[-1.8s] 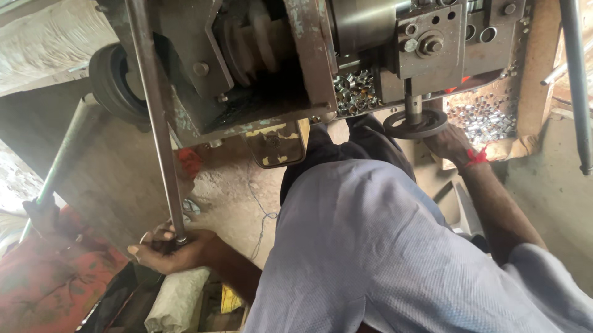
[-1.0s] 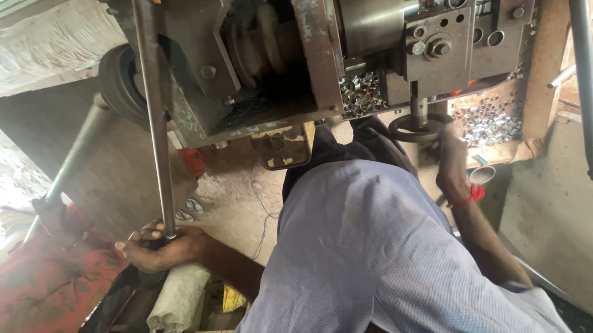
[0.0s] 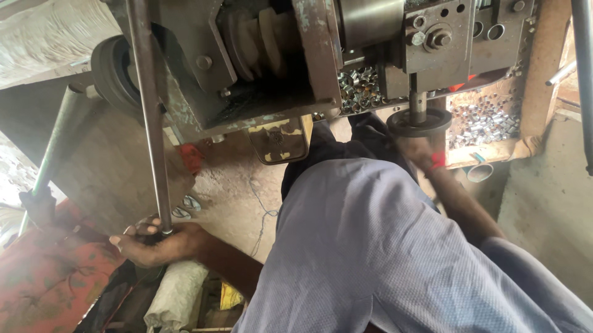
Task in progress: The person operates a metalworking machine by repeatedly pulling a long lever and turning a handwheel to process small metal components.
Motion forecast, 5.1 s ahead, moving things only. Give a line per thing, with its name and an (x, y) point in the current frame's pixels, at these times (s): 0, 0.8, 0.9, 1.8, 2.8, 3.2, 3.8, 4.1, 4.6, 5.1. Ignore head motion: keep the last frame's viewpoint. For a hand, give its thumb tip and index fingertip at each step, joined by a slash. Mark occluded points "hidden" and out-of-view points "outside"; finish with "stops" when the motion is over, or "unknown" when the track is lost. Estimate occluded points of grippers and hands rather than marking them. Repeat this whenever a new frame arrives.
long steel lever: (151, 107) (150, 110) (150, 111) (150, 113) (152, 107) (159, 111) (169, 110) (170, 109) (174, 112) (176, 114)
left hand: (130, 240)/(118, 238) (120, 242)/(116, 236) (122, 240)/(127, 235) (114, 245)/(132, 233) (143, 232)/(123, 237) (154, 229)/(127, 243) (181, 233)/(157, 246) (179, 232)/(153, 244) (156, 248)/(164, 238) (176, 230)/(154, 244)
right hand: (394, 126)/(397, 126) (393, 142)/(390, 132) (423, 139)/(421, 122) (468, 110)/(436, 128) (397, 129)/(396, 124) (390, 134)/(396, 130) (397, 128)/(398, 119) (400, 128)/(399, 120) stops

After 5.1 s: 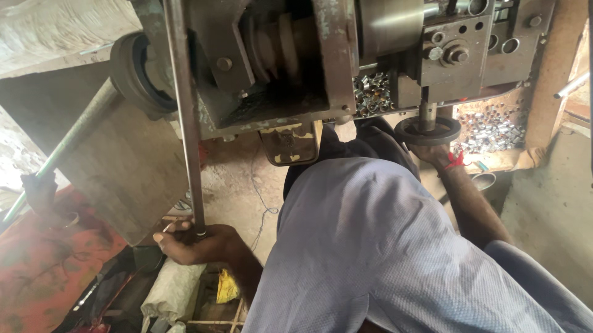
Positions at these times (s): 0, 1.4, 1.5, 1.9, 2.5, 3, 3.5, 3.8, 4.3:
long steel lever: (187, 109) (165, 117) (164, 117) (166, 117) (163, 113) (170, 113) (178, 110) (162, 112) (164, 116)
left hand: (182, 224)/(161, 237) (141, 236)/(135, 232) (144, 235)/(133, 235) (150, 228)/(128, 240) (148, 234)/(140, 234) (152, 250)/(147, 242) (160, 244)/(155, 240) (143, 230)/(121, 239) (160, 223)/(130, 241)
right hand: (405, 134)/(403, 127) (473, 122)/(439, 133) (478, 120)/(445, 139) (478, 118)/(448, 142) (392, 136)/(395, 136) (414, 141)/(403, 128) (400, 136)/(399, 128) (400, 149)/(400, 147) (428, 137)/(413, 148)

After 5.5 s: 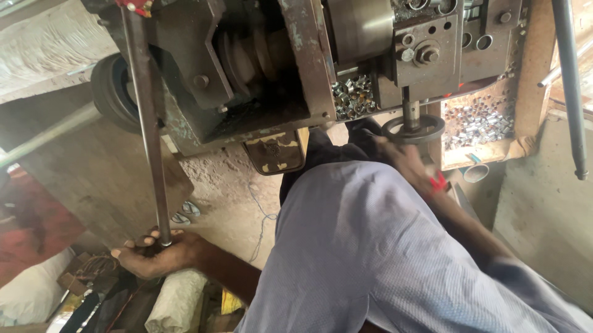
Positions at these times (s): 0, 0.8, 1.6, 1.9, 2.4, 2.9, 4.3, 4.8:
long steel lever: (148, 123) (155, 119) (156, 122) (165, 122) (175, 136) (174, 131) (138, 126) (141, 126)
left hand: (148, 233)/(121, 252) (137, 259)/(155, 245) (152, 244)/(162, 243) (165, 237)/(153, 244) (155, 246)/(175, 238) (148, 239)/(169, 233) (112, 260)/(122, 246) (113, 258)/(127, 244)
right hand: (390, 140)/(387, 138) (401, 129)/(397, 123) (387, 131)/(392, 125) (387, 129)/(391, 131) (385, 130)/(390, 129) (391, 130)/(390, 120) (399, 137)/(396, 136) (461, 109)/(431, 136)

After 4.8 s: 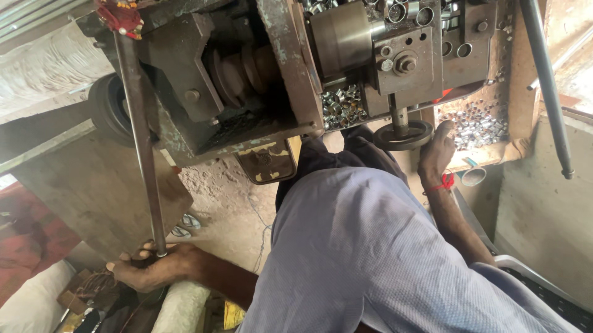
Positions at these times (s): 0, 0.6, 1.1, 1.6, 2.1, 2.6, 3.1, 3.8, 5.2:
left hand: (111, 267)/(125, 253) (111, 268)/(122, 256) (119, 267)/(114, 257) (112, 269)/(122, 251) (108, 267)/(125, 251) (109, 266)/(128, 251) (112, 265)/(126, 253) (126, 259)/(125, 255) (125, 258)/(124, 250)
right hand: (452, 123)/(425, 148) (394, 145)/(395, 132) (376, 155)/(376, 148) (378, 152)/(384, 147) (415, 139)/(399, 150) (457, 122)/(432, 145) (380, 143)/(378, 144) (396, 143)/(393, 133) (428, 133)/(414, 141)

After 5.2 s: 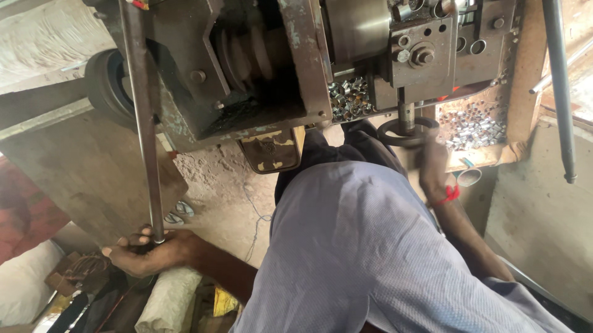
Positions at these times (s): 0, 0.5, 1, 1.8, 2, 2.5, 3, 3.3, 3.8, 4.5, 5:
left hand: (120, 248)/(119, 240) (115, 251)/(111, 244) (107, 251)/(121, 235) (105, 252)/(120, 236) (112, 252)/(112, 238) (131, 239)/(108, 246) (150, 229)/(125, 246) (110, 249)/(114, 235) (102, 254)/(118, 239) (120, 248)/(104, 246) (108, 248)/(118, 239)
right hand: (430, 129)/(415, 137) (399, 148)/(391, 144) (386, 148)/(384, 142) (457, 120)/(423, 132) (458, 118)/(424, 135) (392, 135)/(395, 130) (400, 135)/(395, 134) (386, 149)/(383, 150) (428, 129)/(408, 139) (444, 120)/(417, 140) (412, 150)/(402, 146)

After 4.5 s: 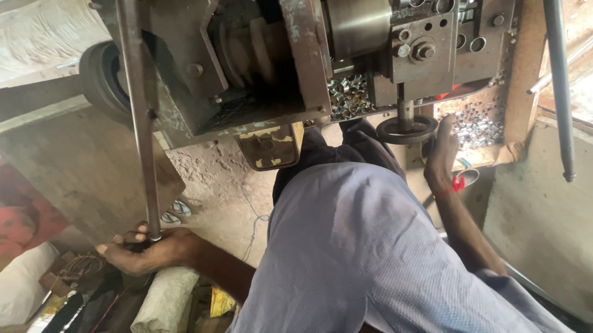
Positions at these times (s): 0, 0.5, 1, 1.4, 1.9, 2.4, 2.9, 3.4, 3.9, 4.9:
left hand: (118, 249)/(102, 247) (106, 248)/(116, 239) (107, 245)/(107, 246) (101, 254)/(112, 236) (105, 254)/(121, 237) (105, 253)/(120, 237) (151, 230)/(124, 248) (107, 257)/(110, 238) (113, 249)/(112, 243) (123, 251)/(112, 240)
right hand: (445, 120)/(418, 140) (412, 150)/(402, 146) (383, 146)/(382, 137) (388, 139)/(385, 134) (459, 117)/(423, 127) (382, 137)/(385, 134) (396, 141)/(390, 133) (412, 142)/(408, 130) (454, 121)/(422, 123) (408, 148)/(399, 147)

